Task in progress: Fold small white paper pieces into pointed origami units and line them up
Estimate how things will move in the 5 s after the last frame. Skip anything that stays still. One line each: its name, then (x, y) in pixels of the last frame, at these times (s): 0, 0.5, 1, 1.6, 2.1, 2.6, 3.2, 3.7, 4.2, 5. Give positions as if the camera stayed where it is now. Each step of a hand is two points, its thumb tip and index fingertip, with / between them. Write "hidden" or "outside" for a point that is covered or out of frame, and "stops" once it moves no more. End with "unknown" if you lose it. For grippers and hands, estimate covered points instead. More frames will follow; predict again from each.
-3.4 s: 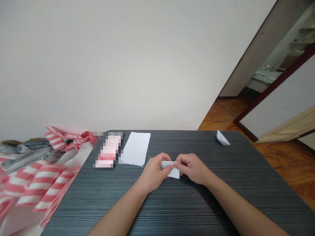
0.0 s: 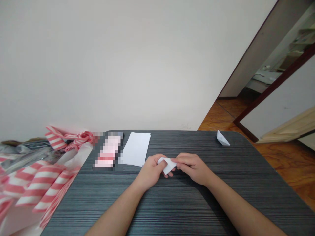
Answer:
left hand: (170, 160)/(173, 164) (171, 160)/(172, 164) (171, 162)/(172, 164) (171, 163)/(172, 165) (171, 163)/(173, 165) (171, 164)/(174, 167) (173, 163)/(174, 170) (170, 161)/(175, 172) (169, 160)/(173, 173) (167, 158)/(170, 170)
right hand: (178, 165)/(170, 162) (178, 165)/(171, 158) (178, 160)/(179, 168) (178, 161)/(179, 167) (177, 162)/(178, 168) (177, 163)/(178, 170) (176, 165)/(177, 171) (176, 164)/(177, 171) (177, 162)/(180, 170) (178, 160)/(182, 169)

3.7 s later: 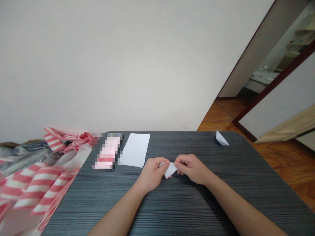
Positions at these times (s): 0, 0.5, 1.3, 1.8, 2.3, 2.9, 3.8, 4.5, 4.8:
left hand: (170, 162)/(174, 172) (169, 160)/(173, 173) (167, 158)/(170, 171) (168, 161)/(170, 160) (170, 163)/(172, 163) (173, 169)/(175, 158) (171, 165)/(172, 168) (170, 164)/(170, 170) (170, 163)/(170, 171)
right hand: (176, 164)/(176, 171) (177, 162)/(179, 170) (178, 160)/(181, 169) (179, 159)/(183, 169) (178, 164)/(174, 160) (177, 160)/(173, 160) (175, 163)/(178, 168) (175, 165)/(176, 172) (176, 166)/(176, 173)

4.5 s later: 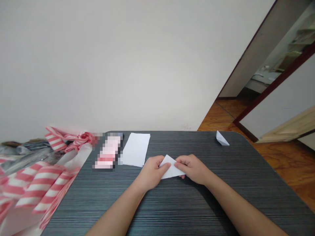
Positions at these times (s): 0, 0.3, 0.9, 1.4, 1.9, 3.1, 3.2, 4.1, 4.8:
left hand: (170, 163)/(170, 170) (170, 163)/(170, 171) (170, 164)/(171, 165) (171, 163)/(171, 170) (170, 163)/(172, 156) (172, 167)/(173, 166) (172, 166)/(173, 162) (169, 161)/(170, 163) (171, 163)/(171, 166)
right hand: (175, 164)/(176, 172) (176, 165)/(176, 173) (178, 171)/(175, 168) (178, 164)/(177, 167) (179, 159)/(179, 162) (176, 166)/(177, 171) (177, 165)/(178, 170) stops

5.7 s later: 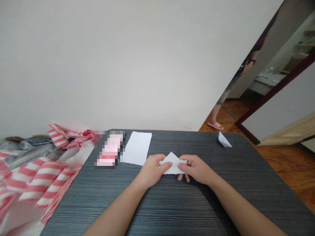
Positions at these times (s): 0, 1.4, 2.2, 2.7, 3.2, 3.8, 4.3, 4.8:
left hand: (172, 162)/(172, 165) (167, 158)/(167, 153) (165, 155)/(173, 162) (168, 159)/(169, 161) (173, 165)/(174, 168) (170, 162)/(171, 164) (170, 165)/(169, 166) (171, 164)/(171, 167)
right hand: (177, 165)/(178, 170) (186, 154)/(179, 152) (180, 165)/(173, 161) (180, 160)/(179, 161) (176, 165)/(176, 166) (183, 167)/(172, 166) (180, 172)/(172, 168) (179, 177)/(171, 170)

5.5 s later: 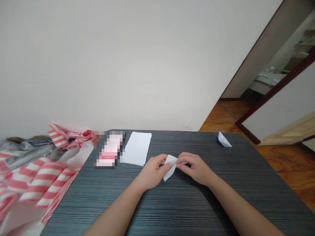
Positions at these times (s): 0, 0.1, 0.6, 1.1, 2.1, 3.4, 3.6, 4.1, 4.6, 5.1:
folded white paper piece: (171, 166) (171, 162) (174, 155) (176, 153) (175, 154) (171, 158) (172, 159) (170, 161) stops
left hand: (172, 164)/(173, 166) (174, 169)/(172, 155) (171, 164)/(172, 161) (165, 159)/(170, 159) (167, 158)/(166, 162) (170, 162)/(172, 164) (171, 162)/(171, 165) (171, 165)/(172, 169) (172, 164)/(174, 169) (173, 166)/(175, 171)
right hand: (178, 165)/(177, 167) (179, 163)/(179, 165) (182, 160)/(181, 163) (185, 158)/(183, 160) (184, 159)/(184, 161) (180, 164)/(178, 164) (179, 162)/(179, 166) (178, 163)/(178, 169) (177, 164)/(178, 170) (177, 165)/(177, 171)

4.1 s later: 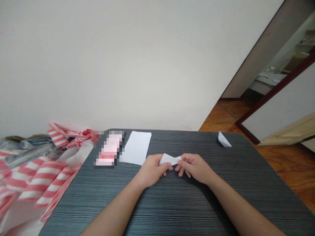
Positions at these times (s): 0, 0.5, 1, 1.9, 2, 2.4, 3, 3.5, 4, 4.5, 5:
folded white paper piece: (170, 160) (171, 161) (171, 161) (172, 161) (172, 159) (174, 156) (176, 155) (175, 156) (172, 163) (172, 168) (171, 165)
left hand: (171, 164)/(172, 168) (172, 163)/(173, 168) (173, 165)/(175, 170) (172, 165)/(173, 168) (171, 163)/(172, 166) (169, 159)/(170, 164) (165, 153)/(168, 157) (170, 160)/(169, 162) (172, 162)/(171, 165) (172, 163)/(172, 166) (172, 163)/(168, 162)
right hand: (177, 162)/(178, 168) (177, 163)/(178, 170) (176, 164)/(177, 170) (176, 164)/(177, 170) (177, 163)/(178, 169) (180, 160)/(181, 166) (182, 158)/(183, 164) (180, 160)/(182, 166) (179, 162)/(180, 170) stops

